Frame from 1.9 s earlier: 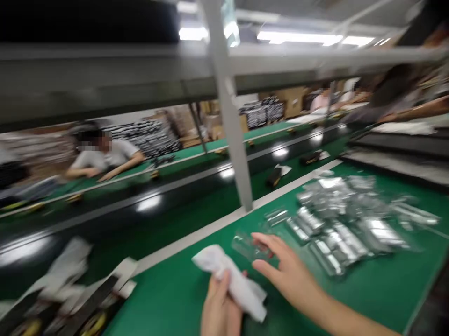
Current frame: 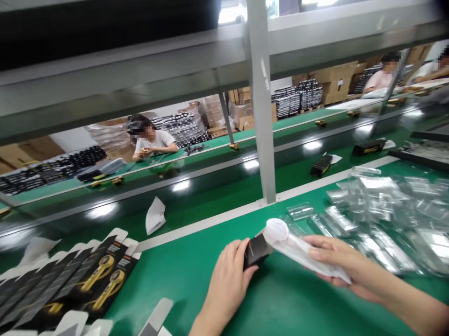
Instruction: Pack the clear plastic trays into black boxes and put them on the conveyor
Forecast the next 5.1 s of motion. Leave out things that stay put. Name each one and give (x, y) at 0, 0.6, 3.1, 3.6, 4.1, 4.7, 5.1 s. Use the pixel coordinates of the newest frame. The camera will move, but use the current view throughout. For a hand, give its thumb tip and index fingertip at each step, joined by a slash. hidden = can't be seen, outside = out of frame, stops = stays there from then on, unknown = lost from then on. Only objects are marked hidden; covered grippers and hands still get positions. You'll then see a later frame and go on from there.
black and gold box: (255, 250) (259, 267) (251, 185) stops
white wrapped product: (302, 250) (303, 259) (262, 173) hidden hidden hidden hidden
white wrapped product: (155, 216) (155, 216) (301, 239) hidden hidden (251, 259) (279, 252)
clear plastic tray: hidden hidden (276, 215) (281, 221) (286, 228) (265, 264) (295, 250)
left hand: (250, 264)/(248, 241) (255, 281)/(248, 255) (276, 232)/(273, 227) unknown
right hand: (310, 251)/(295, 245) (321, 263)/(308, 261) (291, 231)/(288, 222) unknown

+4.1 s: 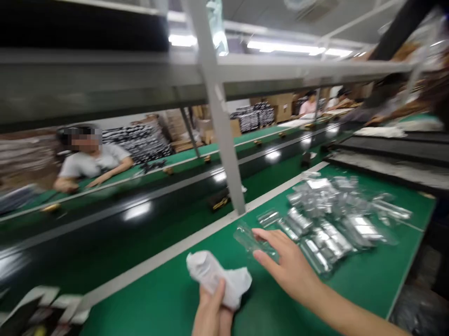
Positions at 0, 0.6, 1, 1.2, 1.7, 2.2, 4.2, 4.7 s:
black and gold box: hidden hidden hidden outside outside outside (210, 212) (210, 212)
white wrapped product: hidden (220, 291) (249, 272) (248, 283) (253, 314) (258, 328) (207, 228) hidden
clear plastic tray: (254, 243) (238, 291) (265, 264) (264, 273) (269, 304) hidden hidden hidden
right hand: (256, 256)/(249, 237) (241, 300)/(232, 270) (268, 277)/(260, 256) (266, 281)/(258, 269) (265, 299)/(263, 306) outside unknown

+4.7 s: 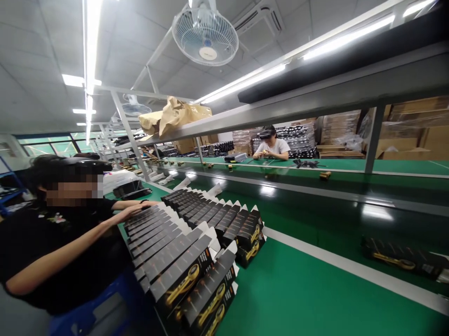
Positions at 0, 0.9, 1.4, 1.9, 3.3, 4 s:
black and gold box: hidden hidden hidden hidden (328, 280) (341, 315)
left hand: (279, 259)/(315, 274) outside/(415, 335) outside/(401, 320) (326, 260)/(314, 243) (318, 288)/(320, 266) (343, 332)/(332, 296)

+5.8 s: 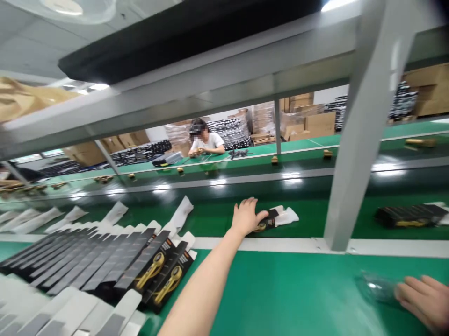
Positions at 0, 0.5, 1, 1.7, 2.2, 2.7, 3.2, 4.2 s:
black and gold box: (264, 220) (305, 244) stops
black and gold box: (170, 278) (170, 278) (170, 278) (170, 278) (170, 278) (171, 271) (199, 270) outside
white wrapped product: (286, 217) (303, 217) (303, 217) (303, 217) hidden hidden hidden hidden
white wrapped product: (181, 215) (204, 225) (244, 243) (310, 327) (312, 332) outside outside outside
clear plastic tray: hidden hidden (351, 287) (317, 332) (330, 330) (352, 316) (341, 324) outside

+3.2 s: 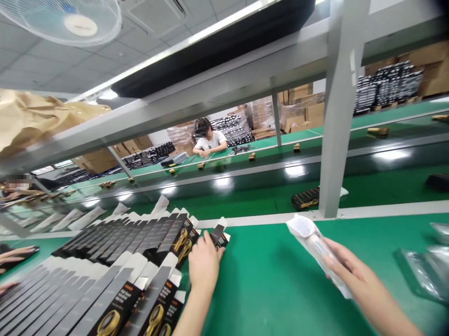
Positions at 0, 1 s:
black and gold box: (217, 240) (319, 296)
white wrapped product: (317, 250) (368, 310)
clear plastic tray: (324, 257) (378, 311)
left hand: (220, 247)/(210, 235) outside/(310, 278)
right hand: (326, 255)/(317, 241) (370, 314)/(351, 300)

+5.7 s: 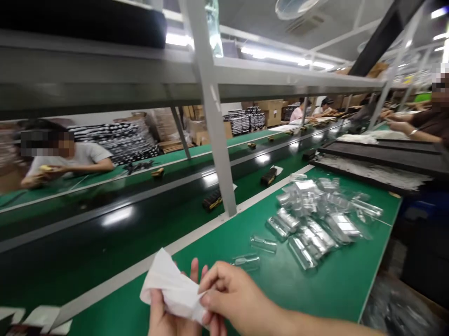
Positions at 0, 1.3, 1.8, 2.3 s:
white wrapped product: (174, 291) (204, 286) (224, 282) (242, 279)
clear plastic tray: (246, 262) (219, 298) (234, 287) (248, 279)
right hand: (193, 301)/(196, 296) (229, 312)/(213, 292) unknown

